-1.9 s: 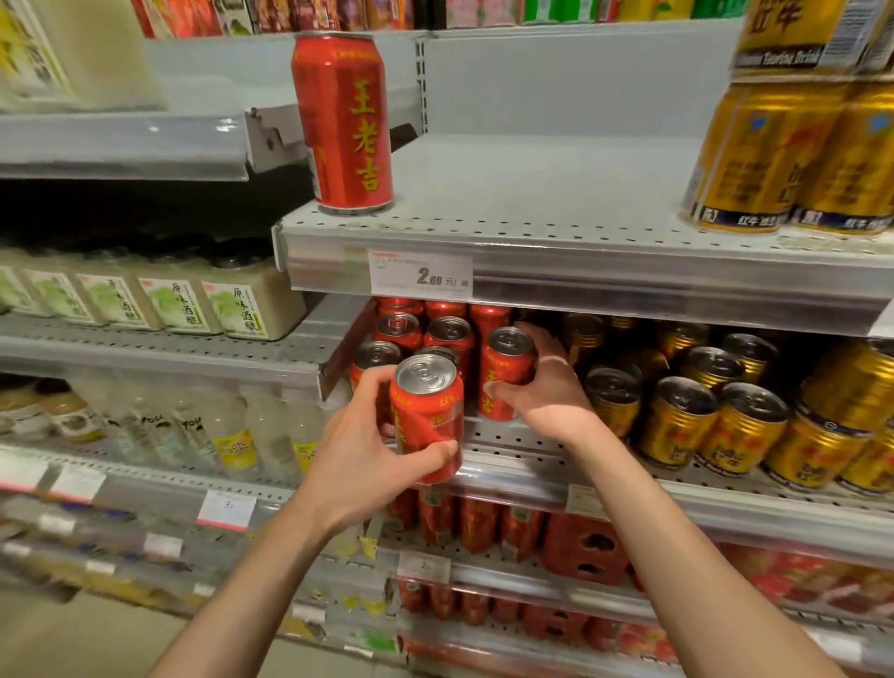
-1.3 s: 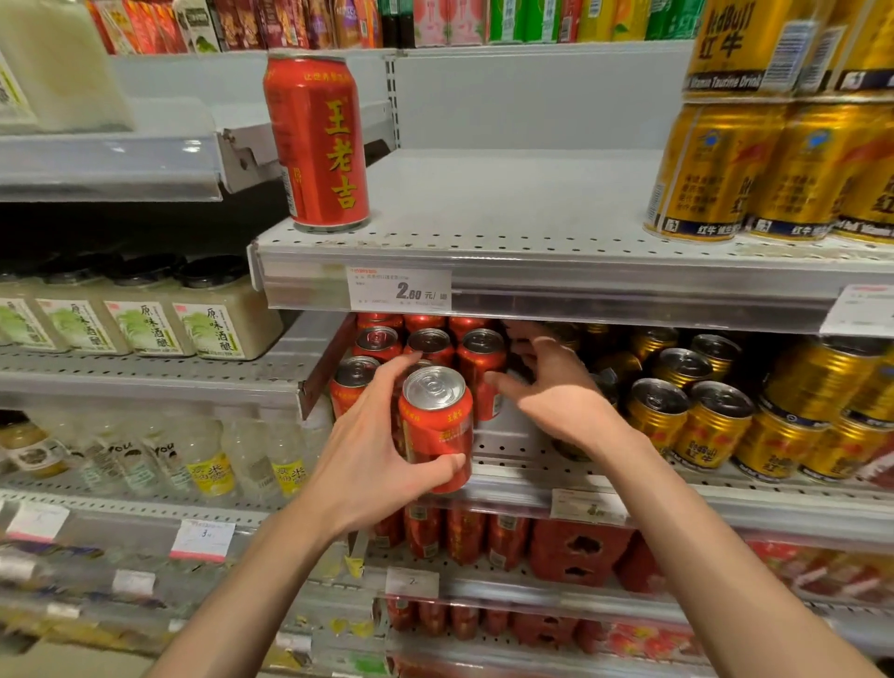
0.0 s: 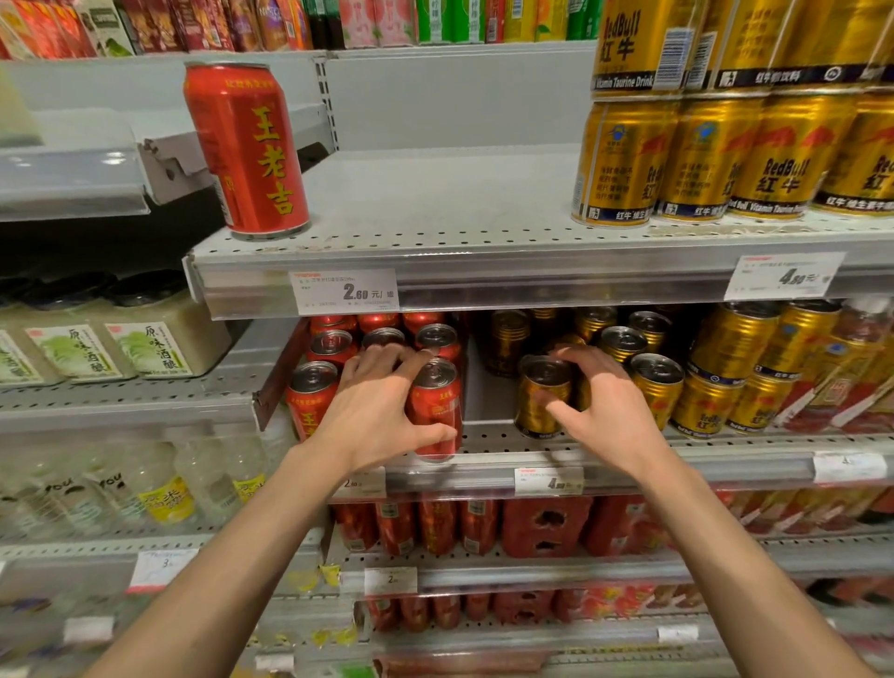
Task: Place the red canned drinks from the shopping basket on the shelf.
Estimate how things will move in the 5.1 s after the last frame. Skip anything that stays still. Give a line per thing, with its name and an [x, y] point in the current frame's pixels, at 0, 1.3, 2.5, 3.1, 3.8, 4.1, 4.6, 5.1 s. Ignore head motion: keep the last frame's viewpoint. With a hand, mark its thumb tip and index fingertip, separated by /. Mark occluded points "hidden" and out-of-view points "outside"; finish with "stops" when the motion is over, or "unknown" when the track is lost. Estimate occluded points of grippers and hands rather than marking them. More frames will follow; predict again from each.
left hand: [456, 424]/[430, 347] outside outside outside outside outside outside outside
right hand: [538, 396]/[553, 357] outside outside outside outside outside outside outside

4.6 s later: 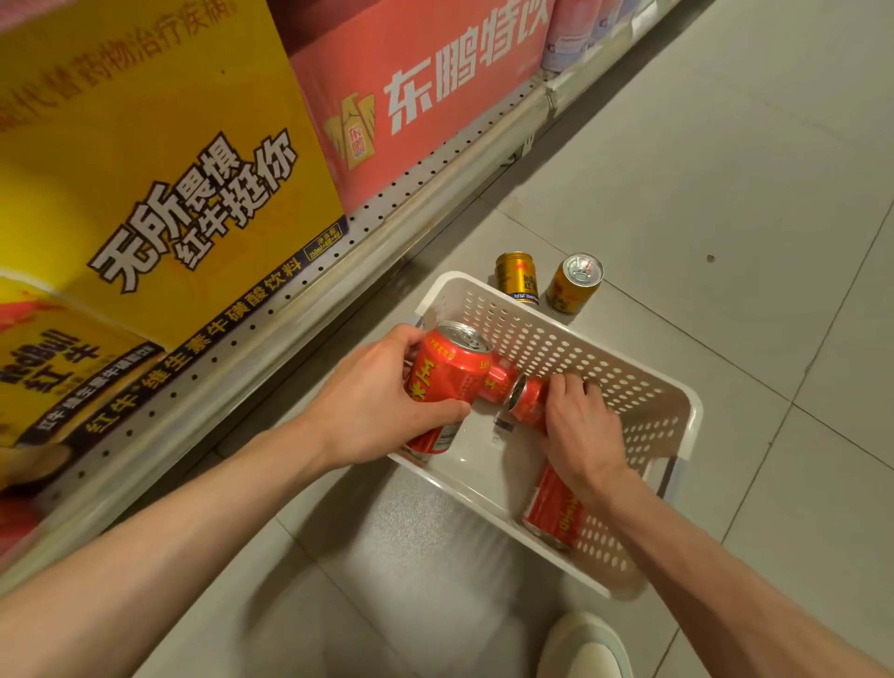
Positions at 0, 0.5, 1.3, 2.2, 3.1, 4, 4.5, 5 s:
right hand: [550, 424]/[554, 396] [518, 419]/[553, 362] unknown

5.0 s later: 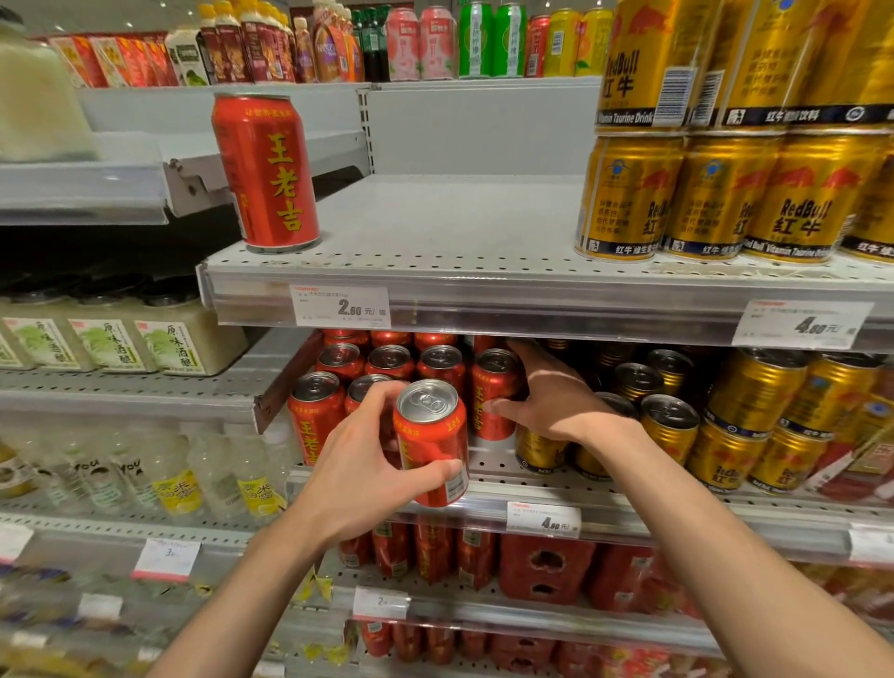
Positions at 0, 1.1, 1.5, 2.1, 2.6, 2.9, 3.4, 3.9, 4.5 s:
red drink can: [432, 442] [492, 428] [491, 426] [487, 430] [487, 430] hidden hidden hidden hidden
red drink can: [494, 393] [498, 364] [498, 364] [498, 364] [498, 364] hidden hidden hidden hidden
left hand: [460, 471]/[424, 396] [510, 449]/[487, 372] [512, 448]/[484, 374] [485, 399]/[481, 373] [599, 584]/[604, 566] outside outside outside outside
right hand: [483, 402]/[498, 340] [539, 430]/[551, 402] [541, 420]/[550, 389] [619, 423]/[623, 410] outside outside outside outside outside

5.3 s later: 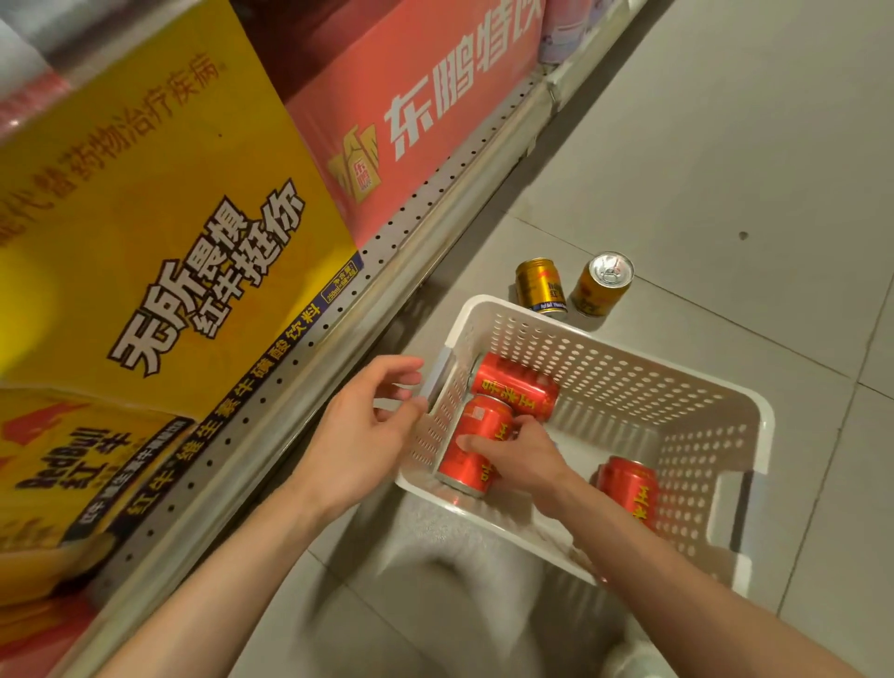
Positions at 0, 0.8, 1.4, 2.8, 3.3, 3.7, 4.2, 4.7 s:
red drink can: [475, 445] [519, 430] [440, 410] [434, 391] hidden hidden hidden hidden
red drink can: [514, 386] [506, 393] [501, 398] [535, 420] hidden hidden hidden hidden
left hand: [419, 395]/[424, 363] [537, 400]/[525, 379] [465, 388]/[441, 359] [457, 368]/[430, 341] unknown
right hand: [455, 442]/[491, 419] [520, 448]/[524, 372] [494, 426]/[509, 370] [515, 426]/[537, 375] unknown

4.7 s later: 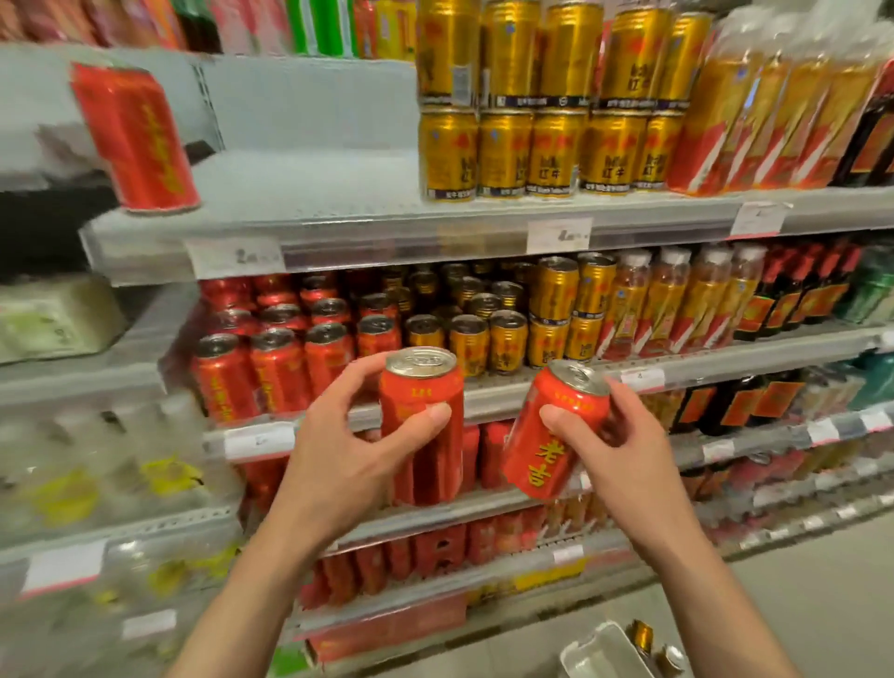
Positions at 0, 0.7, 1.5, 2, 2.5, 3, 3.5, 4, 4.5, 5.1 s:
red drink can: [422, 426] [226, 139] [219, 144] [220, 149] [218, 145] stops
red drink can: [555, 429] [365, 155] [312, 147] [305, 149] stops
left hand: [442, 415]/[416, 360] [226, 84]/[207, 49] [245, 99]/[186, 84] [233, 108]/[222, 61] [236, 105]/[214, 79] [224, 87]/[223, 64] [477, 374]/[478, 361] [652, 484]/[662, 477] [647, 583]/[658, 579] [589, 637]/[593, 618]
right hand: [546, 414]/[563, 375] [334, 110]/[359, 97] [275, 99]/[297, 82] [284, 150]/[297, 86] [274, 148]/[287, 96] [378, 173]/[392, 155] [631, 452]/[635, 438] [802, 596]/[802, 585] outside/[740, 673] outside

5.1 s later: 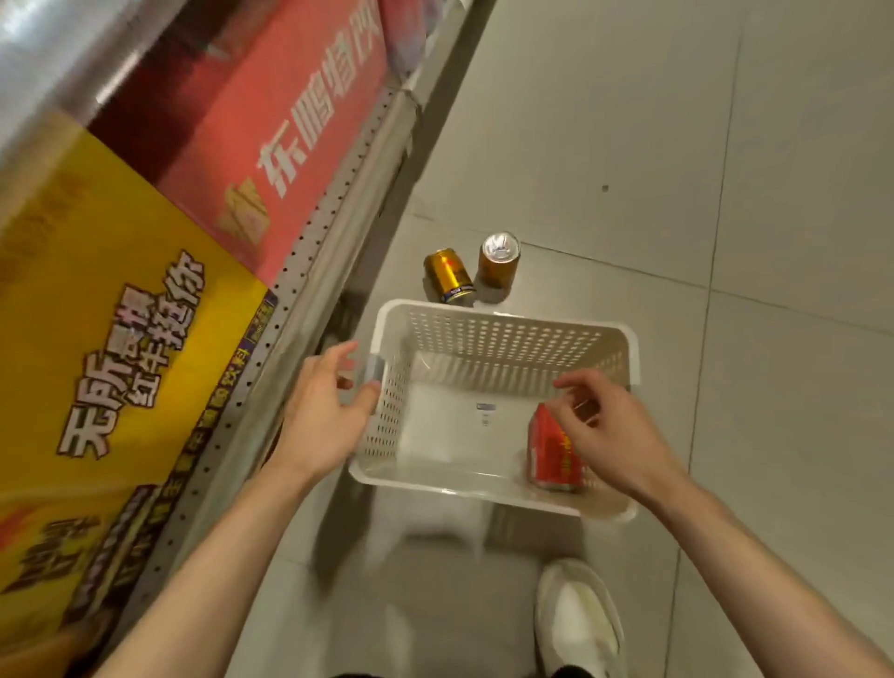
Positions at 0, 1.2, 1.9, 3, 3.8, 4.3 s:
red drink can: [556, 447] [537, 438] [517, 407] hidden hidden hidden
white plastic basket: [496, 410] [520, 409] [508, 416] [492, 431] [492, 431] hidden
left hand: [375, 380]/[357, 342] [406, 374]/[400, 340] [388, 384]/[384, 356] unknown
right hand: [549, 398]/[551, 382] [528, 462]/[543, 399] [496, 421]/[524, 358] unknown

